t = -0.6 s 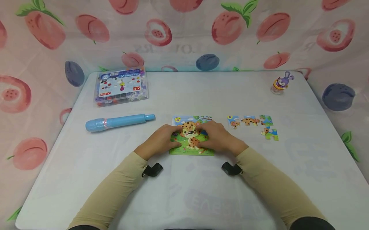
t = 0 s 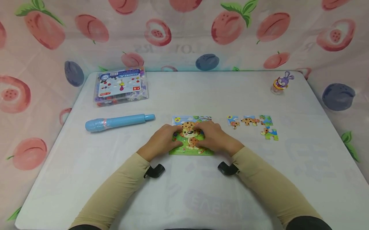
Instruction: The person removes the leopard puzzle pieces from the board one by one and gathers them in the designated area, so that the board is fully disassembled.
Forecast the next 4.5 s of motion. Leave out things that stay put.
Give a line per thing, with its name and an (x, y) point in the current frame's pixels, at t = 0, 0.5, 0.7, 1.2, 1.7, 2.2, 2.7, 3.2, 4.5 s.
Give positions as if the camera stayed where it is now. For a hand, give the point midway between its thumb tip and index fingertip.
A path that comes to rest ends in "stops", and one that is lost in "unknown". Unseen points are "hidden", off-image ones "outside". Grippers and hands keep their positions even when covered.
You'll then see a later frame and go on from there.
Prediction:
leopard face puzzle piece: (191, 134) (191, 134) (191, 133) (191, 133) (193, 133) (216, 130) (235, 131) (246, 134) (256, 135)
right hand: (195, 136) (193, 136) (193, 136) (194, 134) (196, 132) (221, 129) (240, 131) (251, 135) (263, 131)

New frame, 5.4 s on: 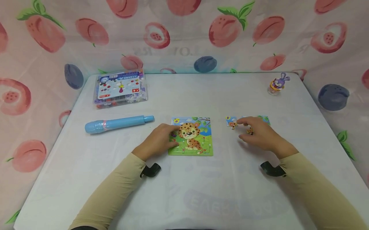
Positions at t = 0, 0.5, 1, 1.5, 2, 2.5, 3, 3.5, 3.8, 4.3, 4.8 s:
right hand: (239, 129) (218, 131) (199, 134) (189, 137) (185, 136) (184, 135) stops

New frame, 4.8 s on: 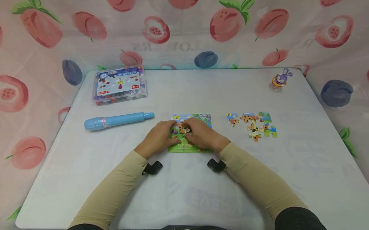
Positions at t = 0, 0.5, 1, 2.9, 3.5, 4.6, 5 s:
leopard cheek edge puzzle piece: (182, 130) (196, 126) (218, 126) (239, 132) stops
right hand: (184, 130) (199, 126) (222, 125) (243, 133) (245, 128) (225, 131) (214, 136)

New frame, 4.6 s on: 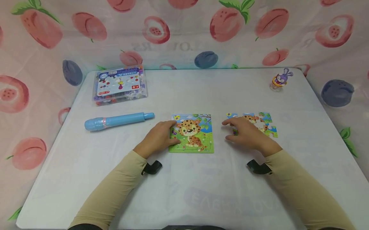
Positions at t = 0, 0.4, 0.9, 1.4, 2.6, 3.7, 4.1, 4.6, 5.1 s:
green corner puzzle piece: (205, 144) (205, 144) (205, 144) (205, 143) (206, 140) (251, 136) (263, 138) (270, 142) (272, 145)
right hand: (225, 131) (215, 136) (208, 140) (207, 141) (211, 139) (255, 136) (266, 139) (273, 144) (275, 148)

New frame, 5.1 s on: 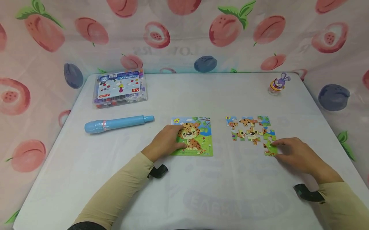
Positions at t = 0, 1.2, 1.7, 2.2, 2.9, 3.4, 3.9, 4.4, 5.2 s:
right hand: (273, 150) (273, 148) (263, 141) (248, 136) (217, 138) (201, 141) (194, 145) stops

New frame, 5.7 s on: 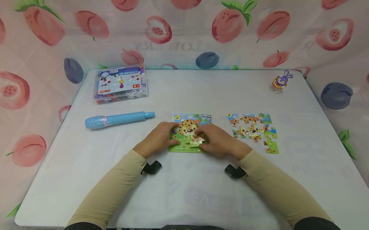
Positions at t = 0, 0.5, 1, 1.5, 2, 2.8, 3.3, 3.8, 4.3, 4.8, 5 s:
leopard body puzzle piece: (196, 141) (210, 136) (224, 133) (234, 135) (243, 137) (253, 143) (254, 145) (256, 147) stops
right hand: (198, 139) (214, 135) (227, 132) (238, 134) (246, 137) (256, 144) (257, 145) (259, 146) (261, 148) stops

